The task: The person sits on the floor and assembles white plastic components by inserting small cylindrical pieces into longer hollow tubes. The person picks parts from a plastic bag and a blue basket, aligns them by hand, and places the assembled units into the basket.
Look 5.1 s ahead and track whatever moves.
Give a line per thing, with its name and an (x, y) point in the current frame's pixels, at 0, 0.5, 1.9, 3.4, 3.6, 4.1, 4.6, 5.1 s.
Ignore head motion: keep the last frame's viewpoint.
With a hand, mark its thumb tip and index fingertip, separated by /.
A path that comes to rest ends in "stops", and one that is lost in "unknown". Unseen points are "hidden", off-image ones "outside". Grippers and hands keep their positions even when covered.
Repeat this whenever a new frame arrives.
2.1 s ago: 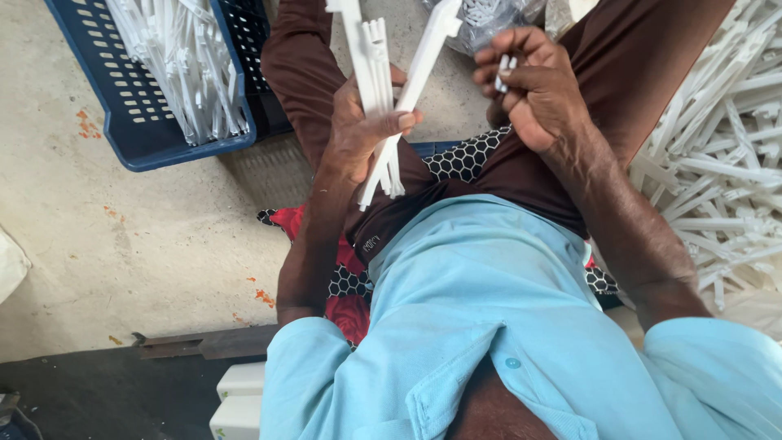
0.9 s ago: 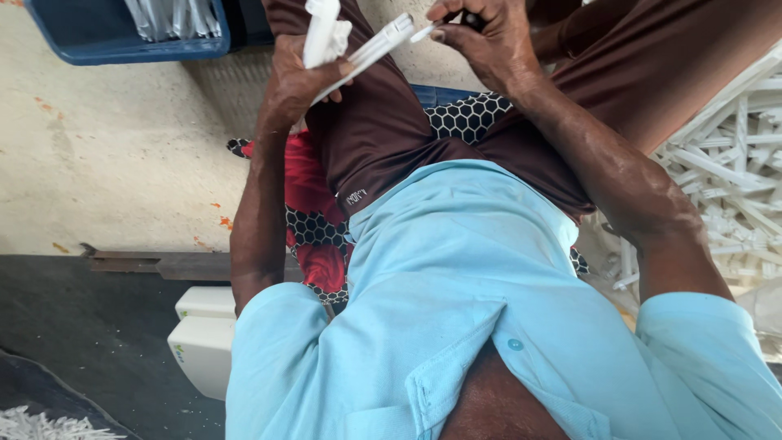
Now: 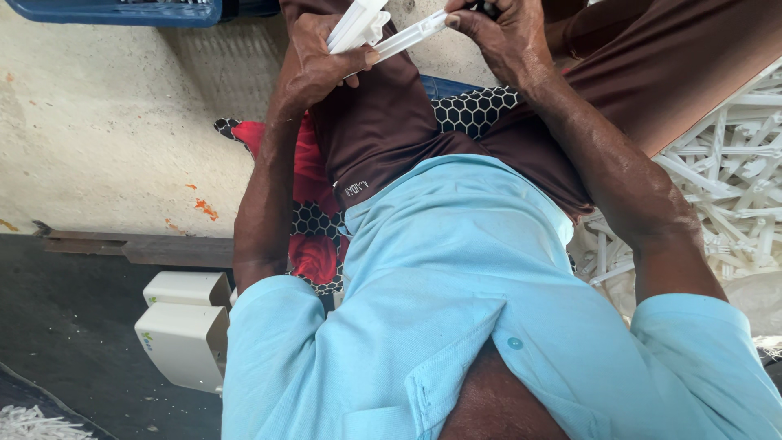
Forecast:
bunch of long white plastic tubes: (353, 27) (365, 32) (367, 38) stops
right hand: (449, 17)/(452, 14) (457, 1)/(459, 27) (462, 14)/(469, 40) (457, 20)/(469, 40) (456, 17)/(463, 40) (460, 13)/(466, 39) (456, 14)/(466, 37) (458, 21)/(469, 38)

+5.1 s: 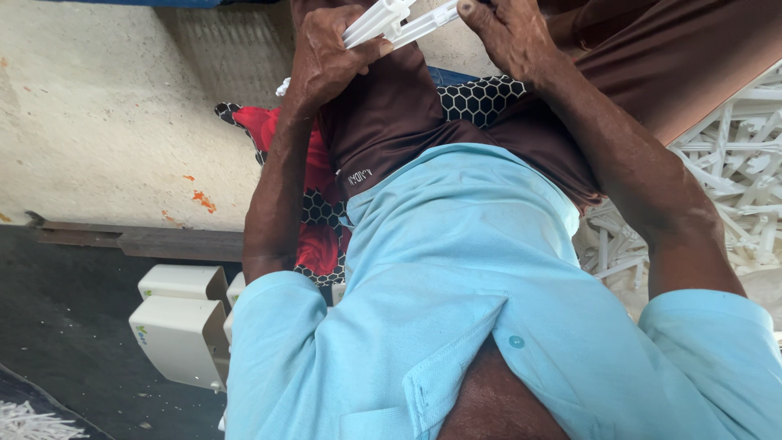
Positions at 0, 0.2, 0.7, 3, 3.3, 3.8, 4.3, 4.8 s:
bunch of long white plastic tubes: (370, 24) (372, 26) (374, 25) hidden outside outside outside (358, 8)
left hand: (388, 40)/(381, 27) (390, 41)/(382, 32) (391, 42)/(377, 39) outside (368, 0)/outside (417, 16)/(403, 6) (369, 9)/(370, 13) (387, 11)/(378, 20)
right hand: (464, 6)/(474, 25) (461, 1)/(474, 26) outside/(472, 28) outside outside outside outside (499, 16)/outside

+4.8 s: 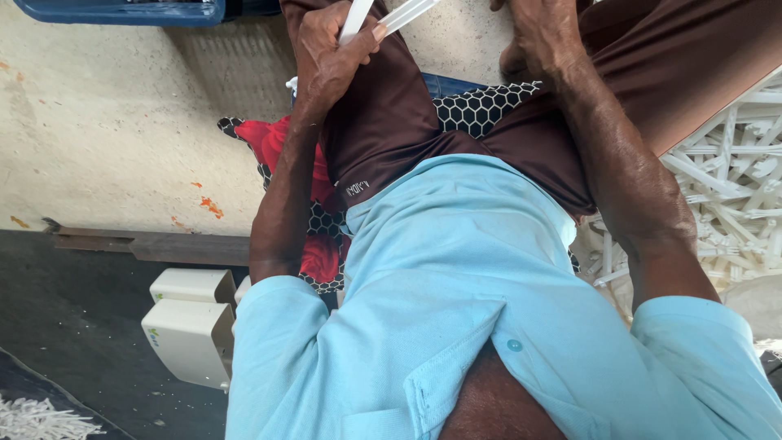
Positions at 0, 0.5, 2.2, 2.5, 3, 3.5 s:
right hand: (494, 25)/(502, 7) (494, 43)/(487, 16) unknown

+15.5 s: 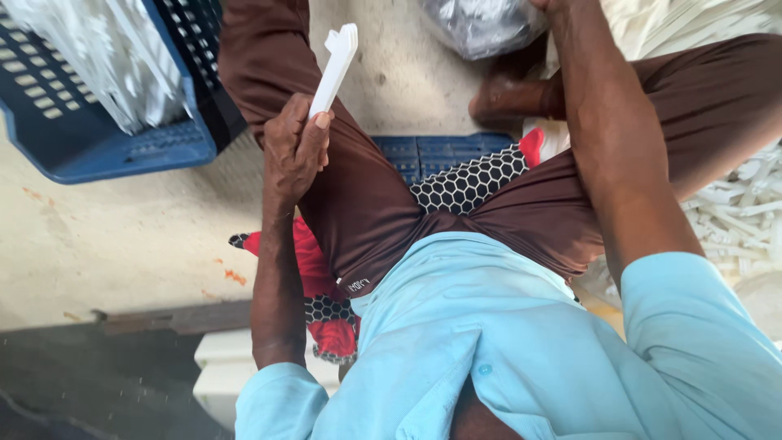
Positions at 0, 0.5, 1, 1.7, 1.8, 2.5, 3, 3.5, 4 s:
bunch of long white plastic tubes: (325, 95) (336, 103) (362, 167) (369, 150) (373, 147) stops
small white cylindrical pieces: hidden (553, 20) (466, 111) (432, 114) (433, 115) (438, 89) (432, 101) stops
left hand: (322, 111)/(329, 120) (328, 124)/(333, 128) (358, 181)/(353, 164) (373, 160)/(356, 141) (375, 158)/(358, 139) (384, 157)/(364, 139) stops

